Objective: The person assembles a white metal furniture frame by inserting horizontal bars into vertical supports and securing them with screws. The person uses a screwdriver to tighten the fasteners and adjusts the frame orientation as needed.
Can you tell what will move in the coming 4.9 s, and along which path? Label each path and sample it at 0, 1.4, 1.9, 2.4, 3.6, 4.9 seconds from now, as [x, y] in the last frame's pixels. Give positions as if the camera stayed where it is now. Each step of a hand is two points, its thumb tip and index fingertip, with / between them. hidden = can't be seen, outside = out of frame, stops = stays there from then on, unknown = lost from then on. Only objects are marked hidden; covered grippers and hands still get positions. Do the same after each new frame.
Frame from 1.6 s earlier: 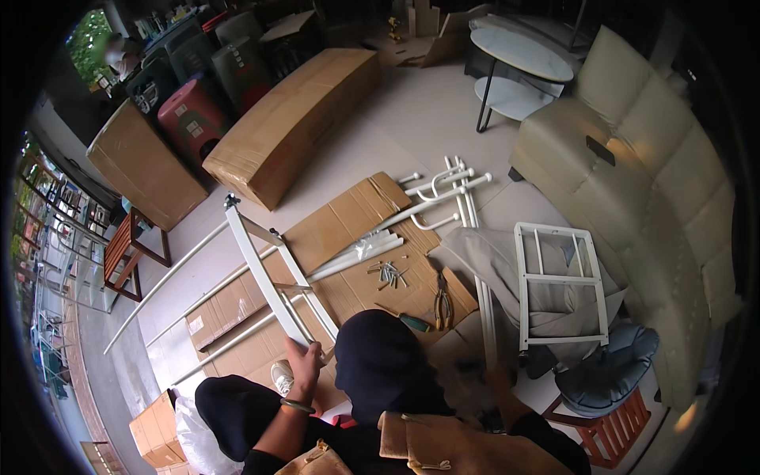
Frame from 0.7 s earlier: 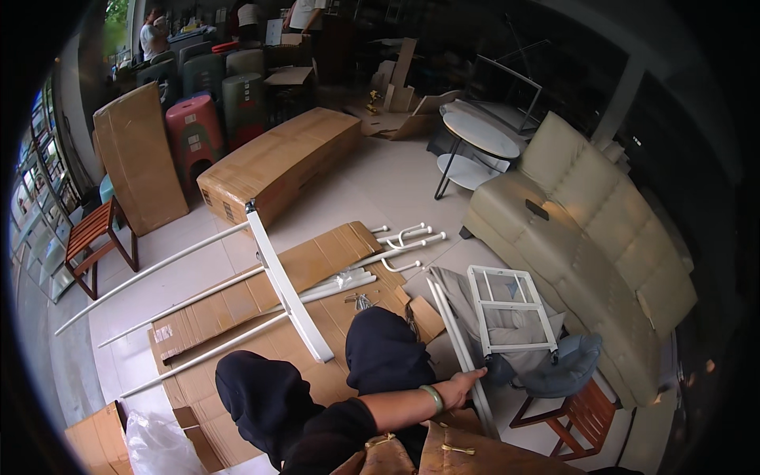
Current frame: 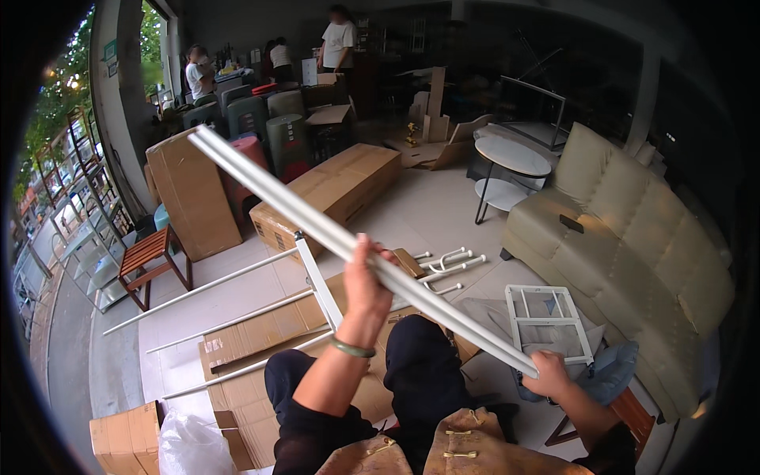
bundle of white metal poles: [370, 261] [265, 356] [260, 355] [259, 357] [257, 362] [273, 341]
left hand: [362, 237]/[371, 251] [195, 359]/[203, 350] [188, 359]/[200, 353] [186, 358]/[202, 363] [173, 369]/[185, 379] [203, 379]/[206, 369]
right hand: [526, 373]/[535, 366] [410, 329]/[414, 311] [403, 295]/[401, 302] [386, 300]/[387, 310] [387, 305]/[387, 307] [333, 307]/[328, 301]

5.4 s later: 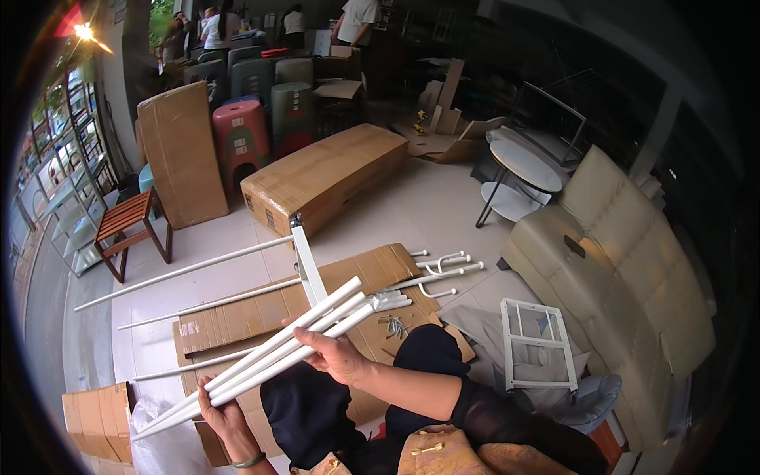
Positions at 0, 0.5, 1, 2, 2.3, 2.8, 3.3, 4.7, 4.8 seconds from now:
bundle of white metal poles: [264, 361] [264, 363] [265, 376] [282, 352] [293, 362] [289, 360] [273, 389] [240, 407] [242, 409]
metal hex key: hidden hidden hidden hidden [370, 338] [375, 339] [377, 366] [387, 340] [378, 339]
left hand: [198, 386]/[198, 380] [201, 390]/[204, 383] [206, 419]/[203, 417] [296, 351]/[292, 360] [303, 368]/[299, 371] [295, 364]/[292, 369] [290, 390]/[289, 392] [298, 384]/[294, 381] [301, 387]/[297, 385]
right hand: [298, 331]/[285, 326] [280, 333]/[277, 337] [275, 352]/[278, 359] [306, 339]/[303, 333] [360, 324]/[353, 323] [372, 334]/[368, 334] [376, 353]/[371, 353] [388, 327]/[383, 325] [379, 326]/[375, 324]

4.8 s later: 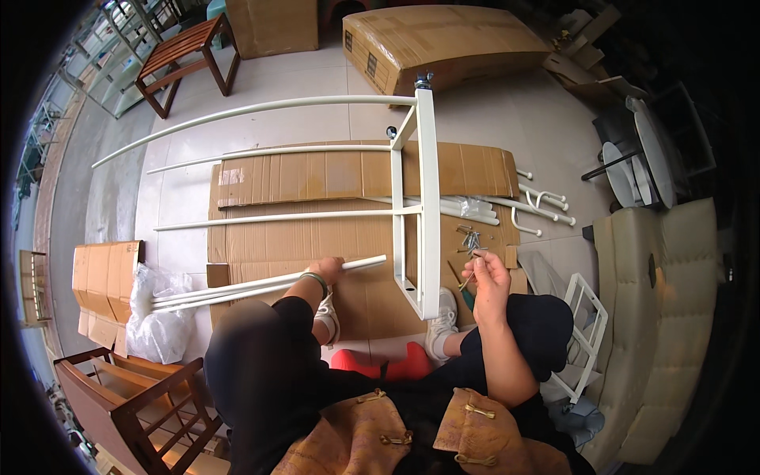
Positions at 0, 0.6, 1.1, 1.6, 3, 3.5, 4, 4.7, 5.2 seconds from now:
bundle of white metal poles: [268, 285] [288, 283] stops
single white metal pole: hidden [262, 261] [192, 239] [227, 224] [279, 221] [244, 220] [231, 220] stops
metal hex key: [469, 273] [472, 272] [451, 228] [440, 212] hidden hidden hidden hidden hidden
silver screw: hidden hidden hidden hidden [469, 261] [442, 209] [442, 204] [437, 206] [426, 208]
left hand: [343, 272]/[339, 267] [349, 244]/[346, 238] [344, 257]/[324, 245] [346, 208]/[332, 205] [328, 214]/[314, 213] [351, 206]/[335, 206] [358, 202]/[345, 201] [357, 211]/[342, 207] [357, 212]/[342, 209]
right hand: [479, 259]/[473, 253] [456, 269]/[463, 260] [457, 223]/[452, 211] [444, 202]/[441, 199] [467, 262]/[471, 265] [446, 213]/[450, 211] [446, 207]/[448, 206] [448, 209]/[444, 207] [431, 208]/[429, 205]

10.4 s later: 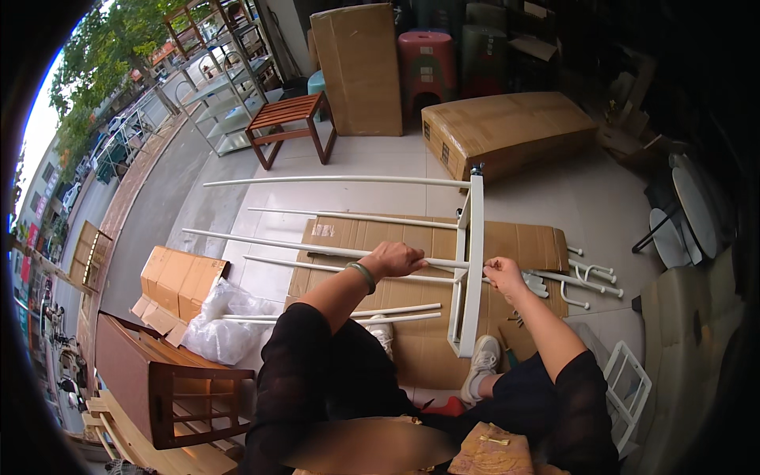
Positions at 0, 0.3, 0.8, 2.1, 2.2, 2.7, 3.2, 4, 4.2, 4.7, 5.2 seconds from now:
single white metal pole: [323, 249] [323, 249] [319, 250] [322, 253] [323, 253] [325, 252] [324, 248] [340, 250] stops

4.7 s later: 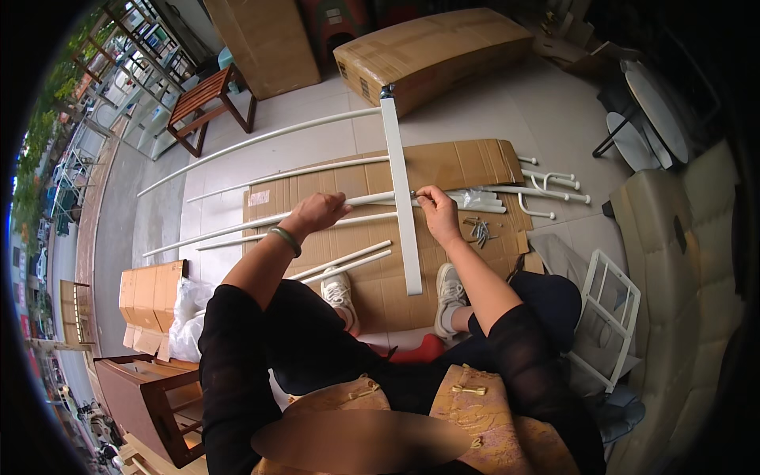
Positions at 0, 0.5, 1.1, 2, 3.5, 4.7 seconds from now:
metal hex key: [417, 196] [418, 194] [417, 194] [429, 211] [411, 207] [407, 201]
right hand: [422, 197]/[420, 195] [423, 195]/[422, 193] [423, 194]/[423, 192] [420, 188]/[420, 191] [418, 205]/[418, 207] [409, 185]/[410, 197]

